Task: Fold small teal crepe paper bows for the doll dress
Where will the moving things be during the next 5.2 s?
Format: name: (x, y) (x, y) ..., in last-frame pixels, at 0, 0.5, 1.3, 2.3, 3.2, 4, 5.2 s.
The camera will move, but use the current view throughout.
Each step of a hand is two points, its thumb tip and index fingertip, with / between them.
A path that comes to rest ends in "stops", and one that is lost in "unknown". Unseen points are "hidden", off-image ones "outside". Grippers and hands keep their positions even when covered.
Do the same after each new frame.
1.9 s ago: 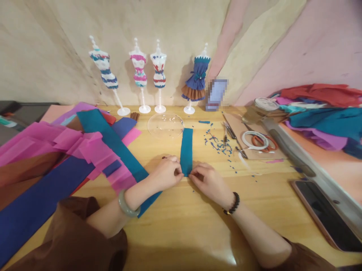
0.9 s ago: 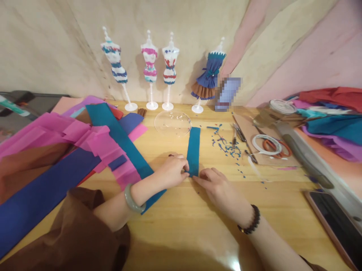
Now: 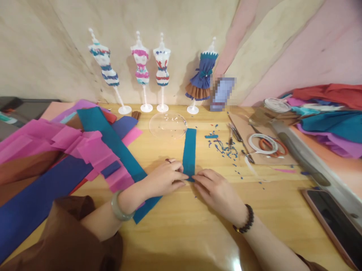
left hand: (186, 183)/(189, 181) (186, 182)/(189, 175) (184, 180)/(182, 182) (181, 177)/(184, 177) (186, 183)/(189, 179) (190, 175)/(190, 178) (189, 177)/(192, 155)
right hand: (197, 183)/(191, 180) (194, 182)/(190, 183) (195, 181)/(192, 185) (192, 190)/(188, 187) (194, 185)/(190, 186) (194, 179)/(192, 174) (196, 179)/(198, 161)

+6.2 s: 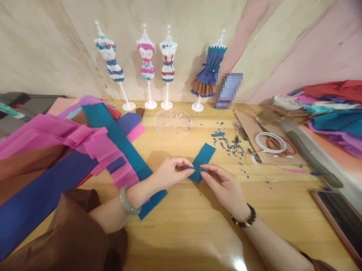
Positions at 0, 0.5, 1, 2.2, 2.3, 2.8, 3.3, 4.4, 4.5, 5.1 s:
left hand: (195, 171)/(193, 171) (194, 172)/(195, 170) (192, 172)/(196, 171) (195, 176)/(196, 181) (195, 175)/(196, 181) (194, 177)/(197, 177) (195, 178)/(197, 176) (198, 176)/(195, 177) (196, 175)/(194, 179) (196, 179)/(195, 178)
right hand: (202, 175)/(200, 167) (202, 175)/(200, 168) (204, 174)/(203, 173) (203, 176)/(203, 173) (203, 177)/(203, 172) stops

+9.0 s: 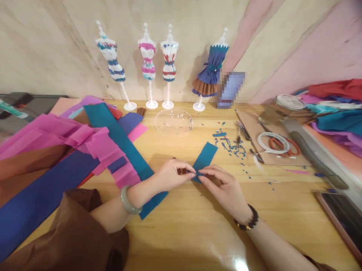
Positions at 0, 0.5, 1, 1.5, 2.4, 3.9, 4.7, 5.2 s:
left hand: (195, 175)/(197, 176) (193, 172)/(197, 171) (191, 170)/(197, 169) (192, 170)/(197, 168) (195, 176)/(196, 179) (195, 176)/(197, 174) (193, 175)/(196, 170) (194, 173)/(196, 173)

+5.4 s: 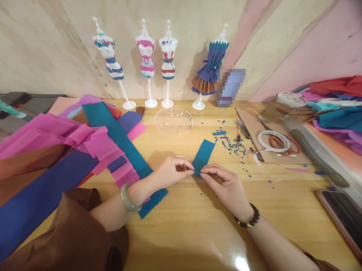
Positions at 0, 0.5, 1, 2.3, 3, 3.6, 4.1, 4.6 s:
right hand: (203, 174)/(201, 175) (200, 176)/(198, 174) (201, 176)/(198, 175) (204, 176)/(199, 174) (203, 178)/(197, 166) (203, 176)/(198, 171) stops

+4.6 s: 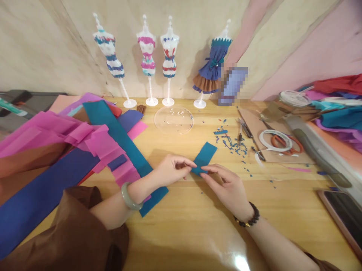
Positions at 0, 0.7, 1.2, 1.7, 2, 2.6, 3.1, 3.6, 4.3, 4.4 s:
short teal crepe paper strip: (204, 159) (203, 157) (200, 156) (200, 156) (199, 157) (196, 158) stops

